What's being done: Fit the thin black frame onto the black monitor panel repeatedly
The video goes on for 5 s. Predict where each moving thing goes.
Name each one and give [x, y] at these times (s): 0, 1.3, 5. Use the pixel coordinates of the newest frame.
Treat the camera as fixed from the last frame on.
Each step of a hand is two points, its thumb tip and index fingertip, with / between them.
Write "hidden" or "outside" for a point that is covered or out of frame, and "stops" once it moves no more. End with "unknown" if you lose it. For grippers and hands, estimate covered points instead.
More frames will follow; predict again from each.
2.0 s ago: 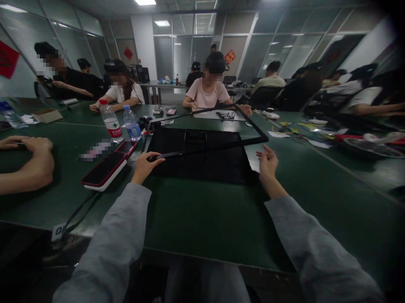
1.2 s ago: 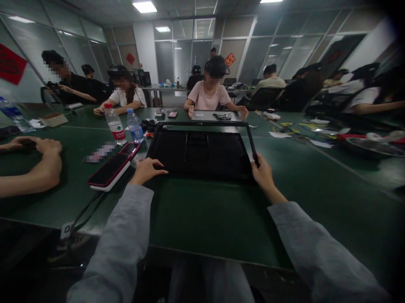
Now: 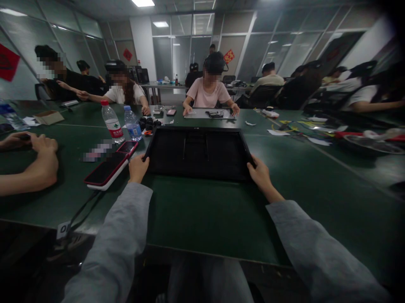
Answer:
black monitor panel: [197, 154] [196, 148] [326, 159]
left hand: [148, 157]/[148, 155] [168, 157]/[164, 148] [149, 155]/[150, 155]
right hand: [247, 163]/[247, 154] [230, 156]/[237, 144] unknown

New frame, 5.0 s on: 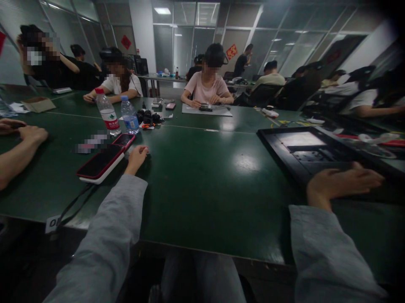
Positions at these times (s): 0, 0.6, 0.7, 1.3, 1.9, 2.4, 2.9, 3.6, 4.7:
thin black bezel frame: hidden [331, 152] [334, 147] [277, 115] [196, 147] [197, 148] stops
left hand: [147, 149]/[148, 149] [148, 149]/[148, 149] [148, 149]/[148, 150] [147, 148]/[148, 148] [147, 142]/[147, 143] [151, 155]/[151, 152] [150, 152]/[149, 146] [167, 164]/[163, 161] [168, 162]/[163, 159]

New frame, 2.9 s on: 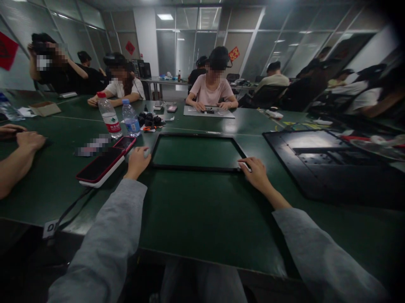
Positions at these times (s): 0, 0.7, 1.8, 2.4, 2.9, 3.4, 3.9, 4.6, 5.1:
thin black bezel frame: [197, 151] [200, 151] [201, 152] [210, 126] [211, 125] [206, 143] [204, 146] [201, 149] [199, 149]
black monitor panel: [331, 162] [331, 162] hidden hidden [220, 147] [204, 148] [204, 148] [201, 150] [200, 150]
left hand: [150, 155]/[149, 149] [167, 167]/[163, 165] [168, 165]/[163, 162] [165, 154]/[161, 154] [163, 154]/[159, 152] [170, 161]/[166, 157] [169, 164]/[164, 161] [156, 150]/[151, 147] [151, 152]/[149, 150]
right hand: [240, 163]/[239, 160] [256, 158]/[269, 141] unknown

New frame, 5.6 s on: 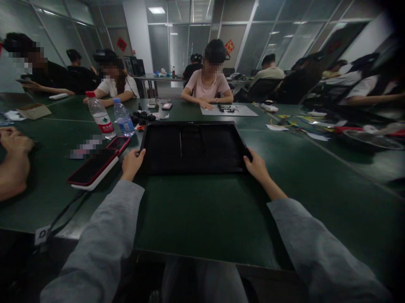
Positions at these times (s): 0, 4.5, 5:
thin black bezel frame: [192, 147] [249, 121] [204, 140]
black monitor panel: [192, 148] [322, 157] [322, 157]
left hand: [144, 150]/[141, 153] [139, 145]/[138, 144] [145, 147]/[146, 152]
right hand: [242, 155]/[247, 145] [292, 150]/[322, 133] [253, 149]/[263, 138]

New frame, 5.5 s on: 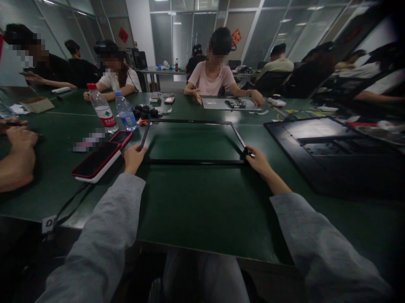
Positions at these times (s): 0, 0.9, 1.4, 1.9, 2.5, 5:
thin black bezel frame: [193, 142] [195, 146] [196, 147] [197, 138] [196, 146] [198, 109]
left hand: [145, 148]/[143, 147] [149, 151]/[147, 152] [148, 151]/[147, 151] [146, 147]/[145, 143] [148, 151]/[147, 150] [159, 145]/[153, 145]
right hand: [245, 156]/[242, 147] [248, 157]/[244, 148] [248, 157]/[245, 148] [253, 152]/[247, 145] [252, 155]/[245, 148] unknown

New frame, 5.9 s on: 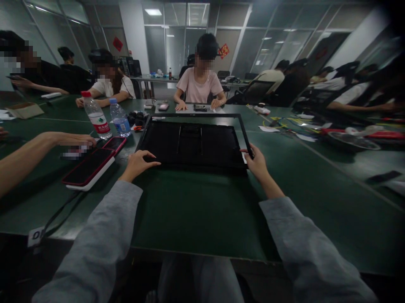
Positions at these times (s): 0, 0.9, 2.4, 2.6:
thin black bezel frame: [195, 140] [192, 147] stops
left hand: [159, 163]/[153, 159] [142, 153]/[139, 148] [140, 149]/[134, 146] [147, 151]/[142, 143]
right hand: [242, 153]/[244, 143] [240, 162]/[242, 152] [239, 157]/[252, 146] [235, 158]/[248, 148]

